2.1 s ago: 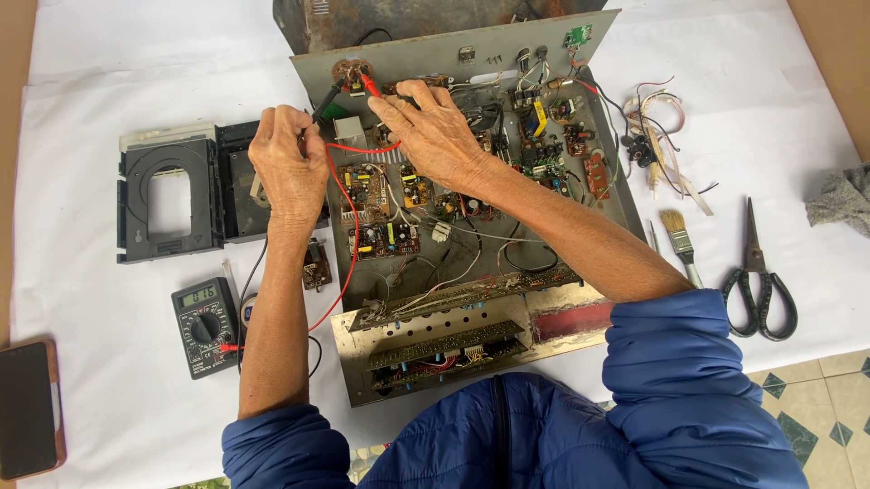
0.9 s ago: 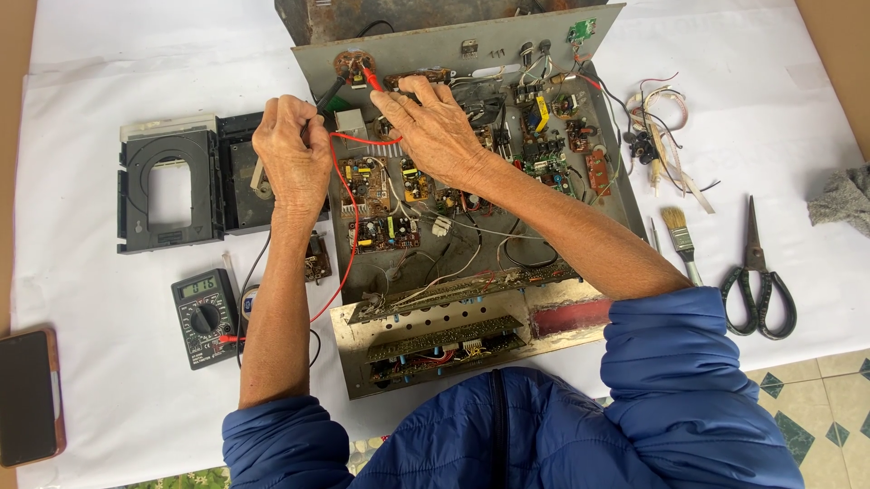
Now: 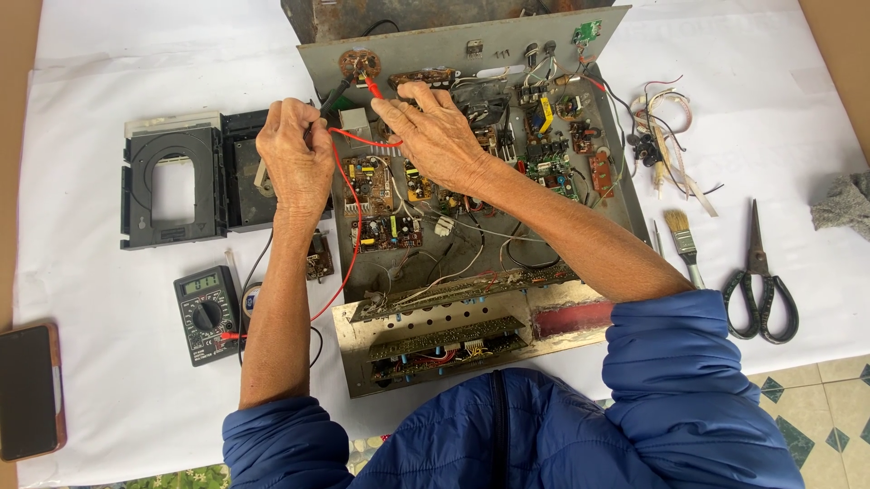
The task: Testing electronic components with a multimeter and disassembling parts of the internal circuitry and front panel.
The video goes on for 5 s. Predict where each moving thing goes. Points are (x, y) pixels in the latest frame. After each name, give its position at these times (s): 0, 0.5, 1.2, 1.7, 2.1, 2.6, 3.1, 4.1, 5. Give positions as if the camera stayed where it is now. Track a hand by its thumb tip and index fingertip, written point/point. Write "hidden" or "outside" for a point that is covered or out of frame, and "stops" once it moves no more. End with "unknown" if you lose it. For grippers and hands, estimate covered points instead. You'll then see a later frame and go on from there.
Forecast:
black multimeter probe: (334, 95) (334, 96) (335, 100) (339, 102) (339, 101) (335, 96) (335, 96) (336, 95) (186, 203)
red multimeter probe: (374, 88) (371, 85) (371, 89) (380, 87) (379, 90) (372, 77) (371, 79) (370, 80) (255, 166)
left hand: (309, 129)/(312, 129) (308, 130)/(311, 131) (309, 132)/(314, 132) (312, 132)/(316, 132) (311, 133)/(316, 134) (313, 129)/(315, 128) (314, 127)/(316, 127) (314, 128)/(317, 131) (189, 219)/(211, 205)
right hand: (404, 131)/(377, 100) (405, 129)/(375, 98) (402, 133)/(375, 100) (405, 134)/(384, 99) (403, 136)/(381, 101) (400, 130)/(374, 89) (401, 131)/(376, 93) (401, 136)/(378, 96) (291, 185)/(274, 177)

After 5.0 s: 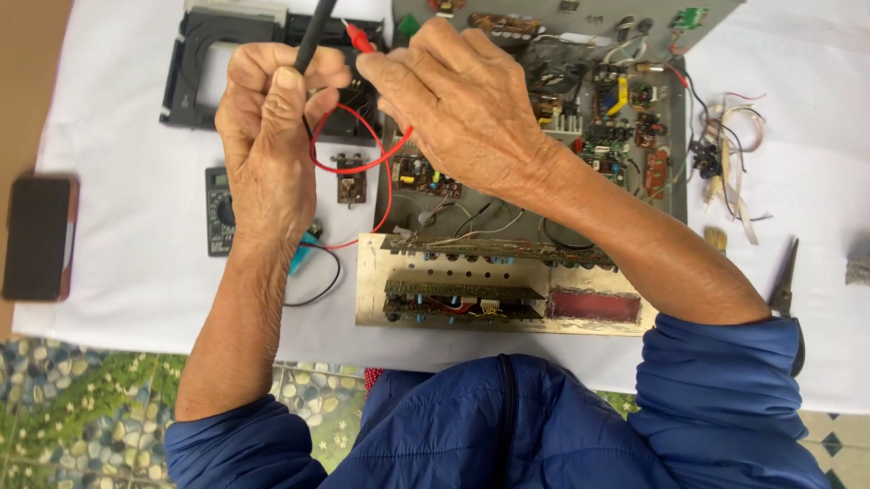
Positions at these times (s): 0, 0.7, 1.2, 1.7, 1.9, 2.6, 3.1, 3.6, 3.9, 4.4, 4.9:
black multimeter probe: (311, 37) (233, 268) (62, 154) outside outside (129, 106) stops
red multimeter probe: (360, 39) hidden hidden hidden (64, 86) (148, 69) stops
left hand: (290, 70)/(305, 70) (179, 316)/(150, 267) unknown
right hand: (385, 74)/(375, 58) (249, 156)/(157, 103) (398, 189)/(360, 149) (531, 199)/(509, 171) (573, 197)/(558, 169) (601, 239)/(587, 214) (605, 244)/(594, 222) (613, 259)/(603, 241) (633, 254)/(625, 243) (688, 262)/(682, 253) (695, 263)/(690, 256)

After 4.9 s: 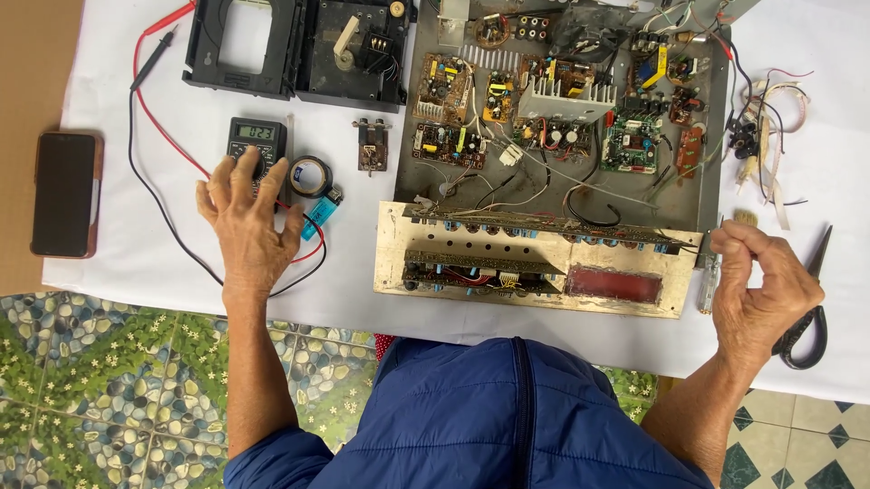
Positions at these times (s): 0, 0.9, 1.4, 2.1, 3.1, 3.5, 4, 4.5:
thin grey wire: (574, 181) (574, 181) (574, 181) (574, 181) (574, 181) (570, 181) (559, 186) (578, 144)
left hand: (296, 204)/(282, 164) (308, 220)/(286, 199) (303, 248)/(294, 223) (297, 218)/(297, 210) (493, 215)/(489, 208) (488, 222)/(488, 218) (492, 220)/(494, 216) (489, 213)/(500, 209)
right hand: (733, 230)/(729, 224) (725, 229)/(719, 221) (729, 227)/(722, 220) (728, 226)/(721, 218) (659, 197)/(660, 185) (633, 194)/(628, 194) (610, 213)/(613, 211) (646, 147)/(643, 148)

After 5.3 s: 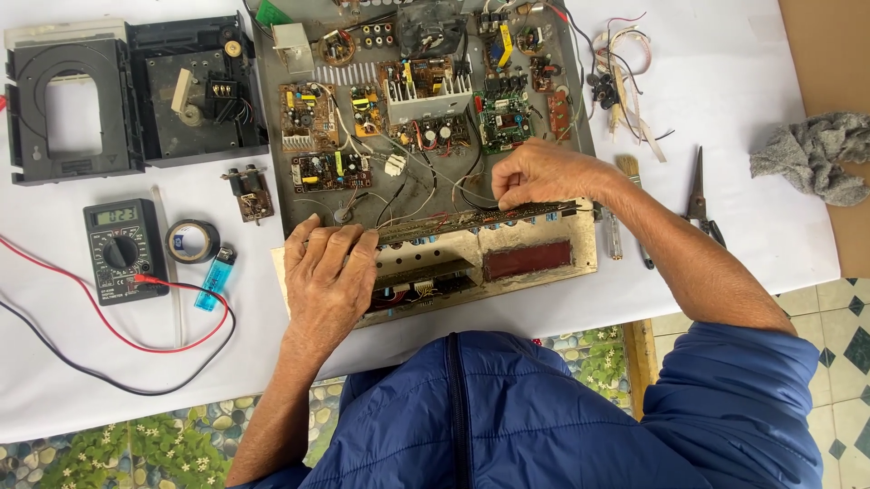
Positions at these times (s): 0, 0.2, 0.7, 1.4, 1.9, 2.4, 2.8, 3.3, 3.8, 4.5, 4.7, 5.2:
thin grey wire: (455, 183) (456, 184) (464, 181) (499, 198) (526, 186) (538, 181) (537, 172) (509, 206) (480, 210) (469, 210) (470, 210) (462, 186)
left hand: (370, 245)/(374, 235) (371, 245)/(375, 234) (374, 247)/(374, 234) (467, 243)/(449, 183) (461, 245)/(463, 185) (470, 242)/(478, 206) (497, 245)/(508, 204) (487, 247)/(485, 210) (484, 238)/(459, 204) (474, 247)/(452, 213) stops
right hand: (495, 208)/(498, 202) (492, 211)/(494, 207) (515, 195)/(515, 195) (556, 195)/(554, 196) (596, 191)/(591, 188) (620, 177)/(611, 181) (623, 154)/(613, 157) (543, 197)/(541, 204) (505, 205)/(505, 208) (488, 209)/(491, 202) stops

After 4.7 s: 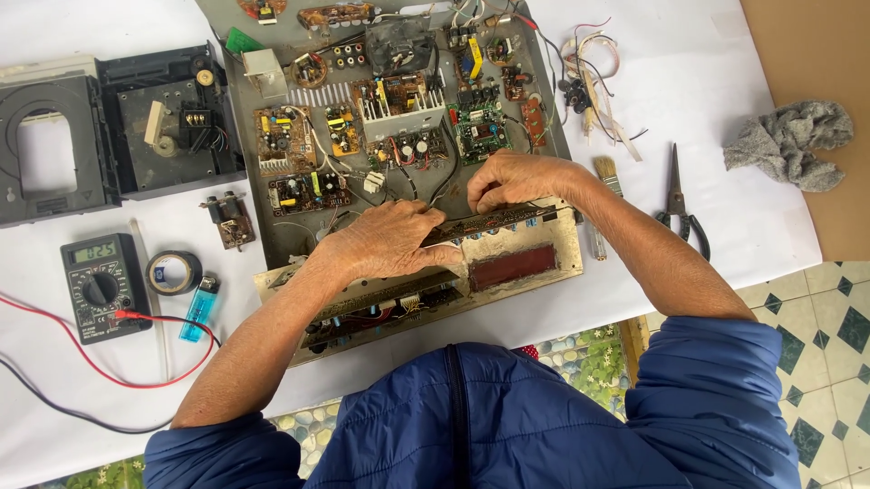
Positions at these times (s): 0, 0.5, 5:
thin grey wire: (455, 220) (446, 197) hidden
left hand: (459, 255)/(437, 225) (461, 260)/(441, 225) (250, 472)/(299, 452)
right hand: (474, 213)/(472, 214) (470, 213)/(472, 214) (489, 110)/(484, 83)

